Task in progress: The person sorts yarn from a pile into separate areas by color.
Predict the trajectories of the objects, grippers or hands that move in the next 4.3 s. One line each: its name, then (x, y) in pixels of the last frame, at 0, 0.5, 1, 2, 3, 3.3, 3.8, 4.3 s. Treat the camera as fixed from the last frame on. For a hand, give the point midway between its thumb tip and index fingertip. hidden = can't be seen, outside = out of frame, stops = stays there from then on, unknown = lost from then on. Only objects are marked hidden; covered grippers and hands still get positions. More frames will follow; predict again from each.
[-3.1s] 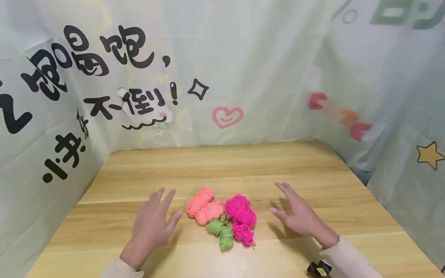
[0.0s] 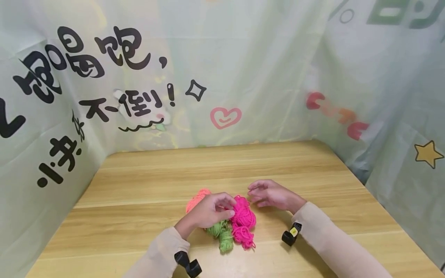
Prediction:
small magenta yarn ball: (241, 201) (241, 201) (242, 201) (244, 200) (246, 199) (248, 197) (249, 195) (253, 193)
right hand: (254, 193) (247, 197) (243, 200) (245, 202) (247, 198) (248, 197) (250, 195) (253, 192)

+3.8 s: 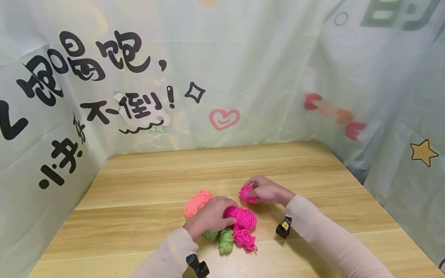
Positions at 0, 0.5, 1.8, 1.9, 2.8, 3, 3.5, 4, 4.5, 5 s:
small magenta yarn ball: (248, 195) (251, 192) (262, 186) (263, 186) (273, 180) (274, 179) (277, 178) (279, 177) (282, 176) (283, 175)
large magenta yarn skein: (242, 218) (242, 218) (244, 218) (244, 218) (245, 219) (244, 218) (245, 218) (246, 214) (248, 207) (250, 203)
left hand: (241, 216) (242, 216) (247, 216) (247, 216) (249, 220) (249, 220) (249, 219) (250, 214) (253, 209) (254, 205)
right hand: (249, 195) (252, 192) (262, 186) (263, 185) (274, 178) (274, 178) (278, 176) (280, 174) (283, 174) (284, 172)

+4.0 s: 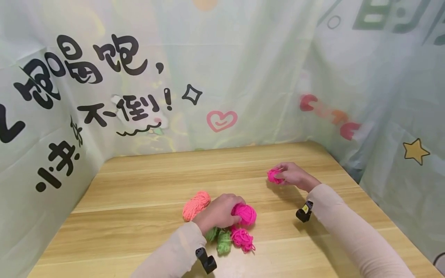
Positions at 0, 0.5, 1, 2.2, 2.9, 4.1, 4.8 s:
small magenta yarn ball: (276, 177) (278, 176) (280, 175) (283, 174) stops
large magenta yarn skein: (243, 214) (246, 208) (248, 203) (255, 191) (262, 188) (266, 184) (265, 182)
left hand: (247, 215) (250, 210) (251, 205) (259, 192) (266, 188) (270, 182) (269, 180)

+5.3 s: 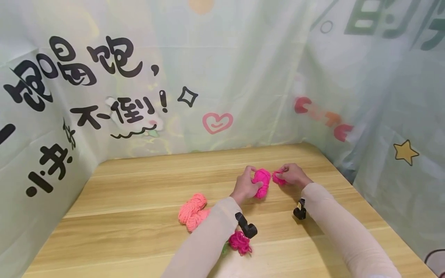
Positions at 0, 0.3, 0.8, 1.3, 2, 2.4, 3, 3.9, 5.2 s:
large magenta yarn skein: (261, 184) (260, 184) (262, 183) (263, 183) (265, 182) (268, 181) stops
left hand: (264, 177) (263, 177) (266, 183) (268, 183) (268, 183) (271, 182) (275, 183) (261, 176) (226, 183)
right hand: (281, 176) (282, 176) (282, 176) (282, 175) (282, 175) (282, 175) (283, 174) (287, 168) (264, 175)

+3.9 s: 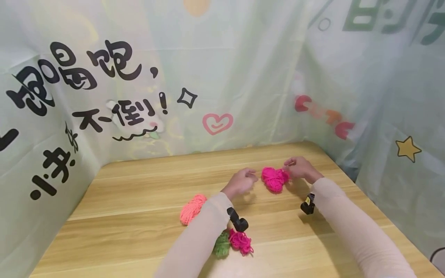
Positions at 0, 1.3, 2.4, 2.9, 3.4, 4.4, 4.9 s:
left hand: (262, 175) (226, 183) (208, 205) (208, 214) (206, 220) (204, 220) (203, 223)
right hand: (288, 167) (265, 174) (242, 207) (239, 225) (238, 237) (237, 239) (235, 232)

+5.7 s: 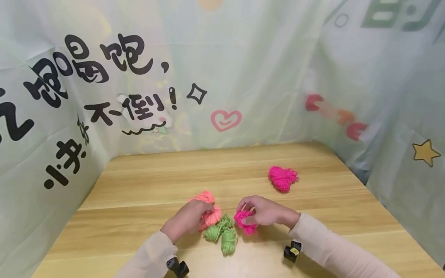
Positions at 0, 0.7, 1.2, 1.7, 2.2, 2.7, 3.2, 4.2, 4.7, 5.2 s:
loose magenta yarn bundle: (245, 222) (247, 215) (247, 208) (249, 202) (252, 197) (255, 193) (257, 189) (260, 184) (262, 183) (264, 183)
right hand: (243, 220) (244, 212) (246, 205) (249, 200) (252, 194) (255, 190) (257, 186) (260, 181) (263, 180) (265, 182)

